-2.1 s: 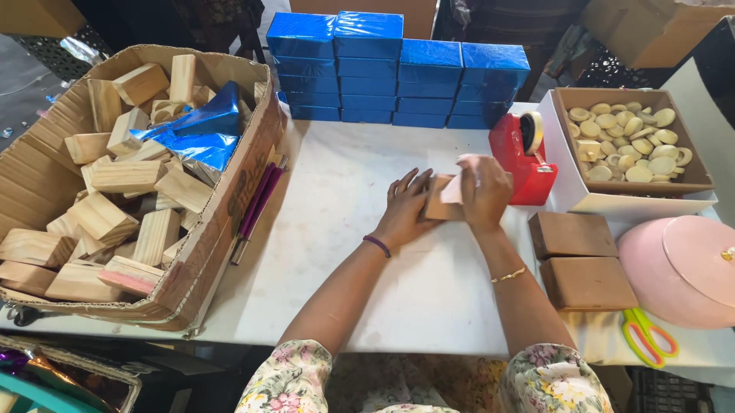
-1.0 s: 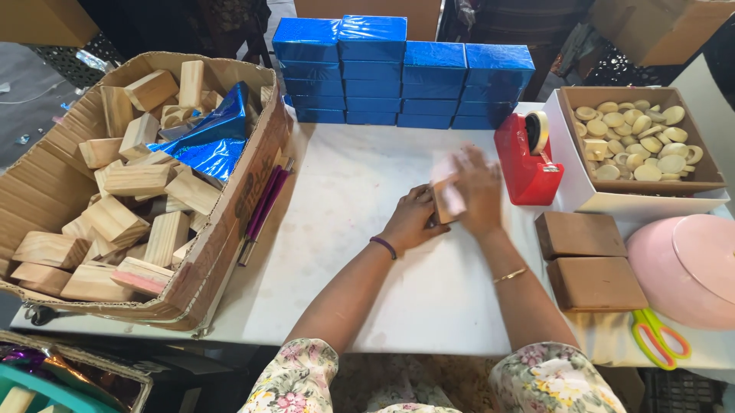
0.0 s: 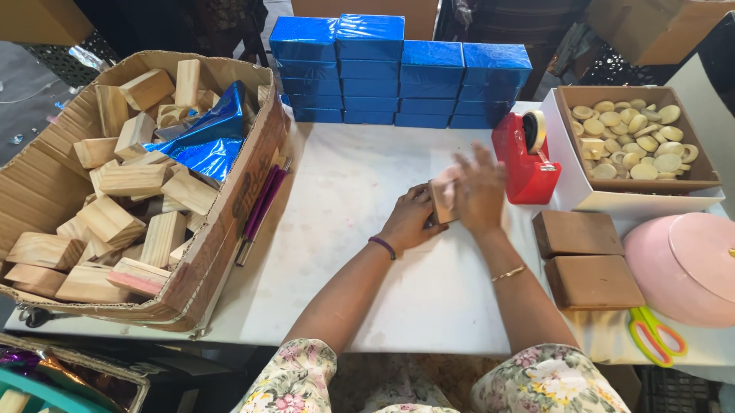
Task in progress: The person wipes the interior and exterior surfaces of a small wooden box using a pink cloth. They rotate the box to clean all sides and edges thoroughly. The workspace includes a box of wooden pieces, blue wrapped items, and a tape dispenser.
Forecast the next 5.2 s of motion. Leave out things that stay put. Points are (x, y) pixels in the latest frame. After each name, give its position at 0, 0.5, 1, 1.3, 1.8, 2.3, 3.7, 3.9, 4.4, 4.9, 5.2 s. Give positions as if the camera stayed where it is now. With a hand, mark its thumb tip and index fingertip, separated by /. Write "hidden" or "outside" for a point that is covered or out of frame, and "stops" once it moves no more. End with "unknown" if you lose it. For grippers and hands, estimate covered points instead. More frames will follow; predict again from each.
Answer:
small brown wooden box: (458, 196) (458, 196) (461, 191) (459, 192) (461, 196) (461, 195) (461, 194) (460, 194) (460, 191) (438, 181) (418, 160)
pink cloth: (455, 182) (438, 187) (431, 189) (467, 170) (474, 168) (475, 166) (455, 174) (434, 178) (429, 176) (444, 151) (434, 157)
left hand: (445, 229)/(444, 202) (443, 226)/(443, 200) (441, 227)/(440, 197) (445, 229)/(437, 209) (445, 232)/(441, 204) (446, 231)/(442, 202) (447, 230)/(441, 204) (441, 231)/(437, 215) (440, 230)/(438, 204) (436, 210)/(436, 188) (411, 178)/(418, 165)
right hand: (450, 179)/(451, 158) (439, 183)/(436, 162) (432, 187)/(428, 166) (455, 172)/(461, 152) (465, 174)/(469, 153) (468, 170)/(473, 153) (453, 178)/(451, 158) (434, 185)/(431, 169) (435, 185)/(430, 167) (439, 176)/(443, 146) (437, 179)/(434, 152)

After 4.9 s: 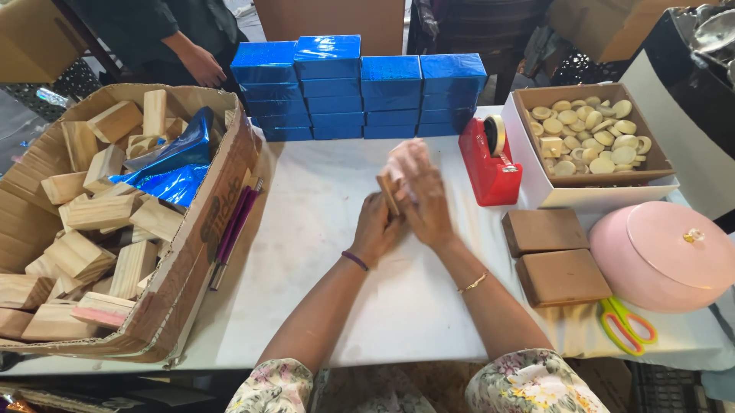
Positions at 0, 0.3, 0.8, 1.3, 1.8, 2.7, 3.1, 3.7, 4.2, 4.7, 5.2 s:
small brown wooden box: (404, 190) (382, 172) (399, 192) (400, 195) (403, 195) (412, 196) (404, 191) (411, 192) (412, 196) (415, 197) (416, 191)
pink cloth: (405, 162) (397, 168) (406, 173) (405, 179) (407, 171) (390, 183) (394, 183) (393, 186) (390, 189) (387, 193) (390, 182)
left hand: (407, 219)/(405, 198) (376, 190)/(384, 177) (376, 189)/(397, 197) (379, 194)/(399, 206) (388, 199)/(402, 211) (395, 202)/(408, 210) (381, 194)/(401, 208) (394, 206)/(410, 216) (400, 207)/(412, 216) (396, 205)/(410, 217) (394, 203)/(416, 201)
right hand: (402, 187)/(404, 157) (401, 189)/(397, 163) (408, 185)/(406, 165) (409, 188)/(403, 170) (414, 183)/(409, 161) (402, 188)/(397, 162) (395, 203)/(399, 166) (399, 202)/(391, 170) (403, 196)/(395, 169) (399, 195)/(393, 170) (397, 196)/(396, 168)

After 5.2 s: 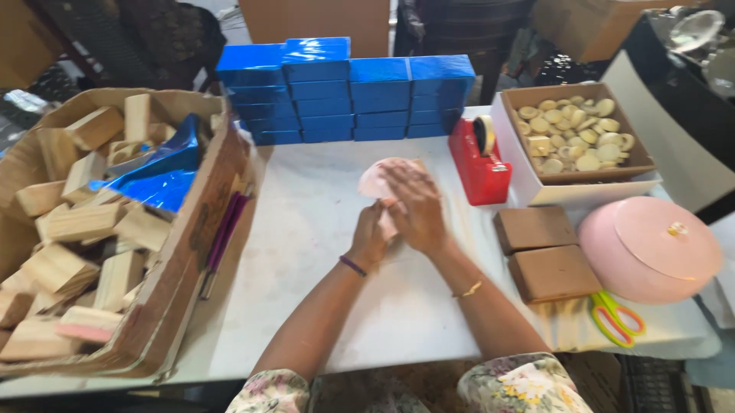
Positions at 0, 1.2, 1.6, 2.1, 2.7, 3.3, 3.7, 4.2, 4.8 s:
small brown wooden box: (405, 193) (395, 197) (398, 193) (399, 195) (395, 199) (397, 198) (392, 197) stops
pink cloth: (380, 185) (402, 195) (413, 191) (411, 194) (404, 197) (394, 196) (396, 196) (406, 194) (406, 195)
left hand: (384, 205)/(406, 202) (374, 199)/(402, 207) (383, 201)/(399, 222) (395, 205)/(393, 215) (368, 198)/(393, 197) (369, 206)/(388, 208) (362, 202)/(386, 201) (359, 200)/(388, 198) (364, 196)/(394, 199)
right hand: (387, 198)/(386, 170) (390, 220)/(394, 172) (402, 221)/(407, 172) (391, 225)/(405, 168) (404, 231)/(394, 183) (387, 228)/(385, 175) (385, 225)/(387, 172) (397, 222)/(394, 178) (399, 216)/(398, 178)

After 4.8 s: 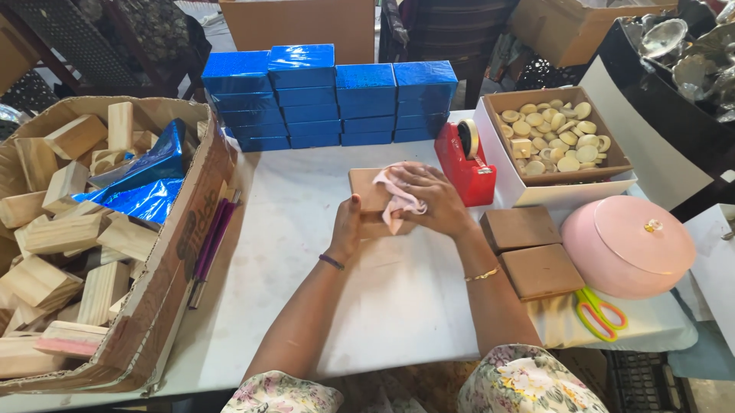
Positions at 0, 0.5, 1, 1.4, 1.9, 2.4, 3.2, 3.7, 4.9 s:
small brown wooden box: (381, 200) (391, 199) (387, 200) (382, 200) (383, 200) (383, 203) (391, 203) (399, 205) (393, 205)
pink cloth: (397, 195) (384, 199) (379, 196) (385, 196) (389, 196) (401, 194) (399, 199) (396, 200) (403, 197)
left hand: (355, 197)/(385, 200) (373, 204)/(381, 215) (369, 208)/(382, 214) (359, 204)/(376, 211) (362, 201)/(381, 209) (369, 205)/(389, 205) (385, 215)/(390, 221) (392, 219)/(395, 222) (383, 211)/(393, 212)
right hand: (391, 216)/(388, 179) (377, 226)/(372, 183) (376, 226)/(368, 184) (380, 216)/(377, 177) (386, 218)/(380, 183) (392, 217)/(394, 173) (391, 224)/(389, 181) (391, 223)/(386, 183) (396, 219)/(393, 179)

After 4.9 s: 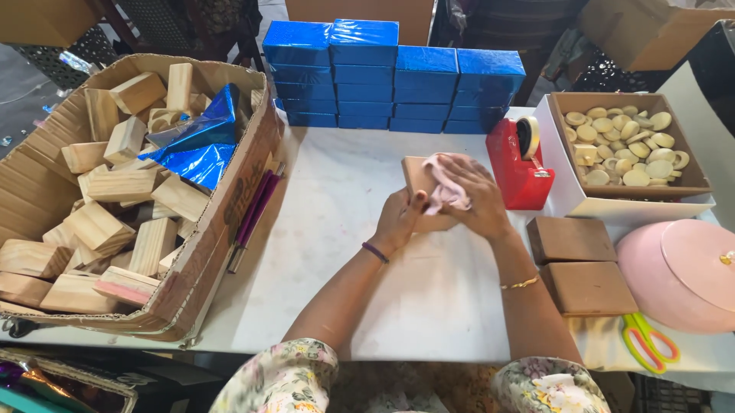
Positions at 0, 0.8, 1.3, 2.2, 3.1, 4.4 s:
pink cloth: (446, 185) (452, 185) (451, 181) (446, 184) (441, 187) (424, 181)
left hand: (425, 195)/(431, 200) (421, 191)/(431, 199) (408, 187)/(428, 193) (410, 189)/(419, 203) (410, 189)/(427, 195) (420, 192)/(432, 199)
right hand: (436, 206)/(438, 165) (440, 208)/(445, 165) (445, 200)/(441, 165) (433, 206)/(435, 165) (433, 203)/(429, 170) (417, 198)/(416, 163)

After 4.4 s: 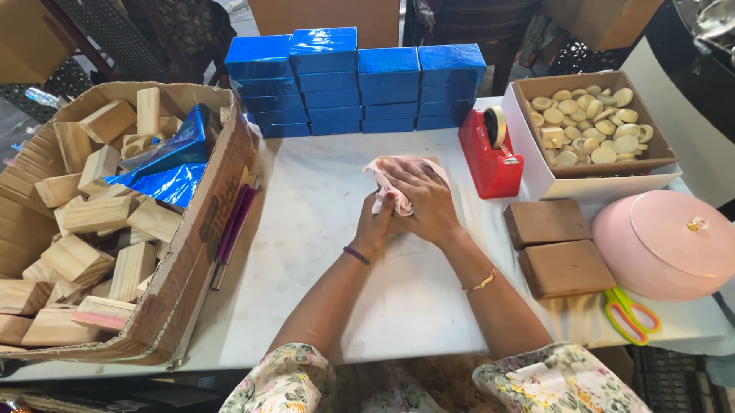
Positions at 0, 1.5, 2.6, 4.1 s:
small brown wooden box: (404, 195) (386, 195) stops
pink cloth: (393, 184) (386, 200) (441, 184) (391, 189)
left hand: (391, 195)/(406, 200) (343, 186)/(383, 184) (345, 177)/(365, 173) (343, 176)/(378, 176)
right hand: (388, 201)/(383, 167) (381, 212)/(381, 188) (429, 169)/(430, 162) (388, 205)/(385, 193)

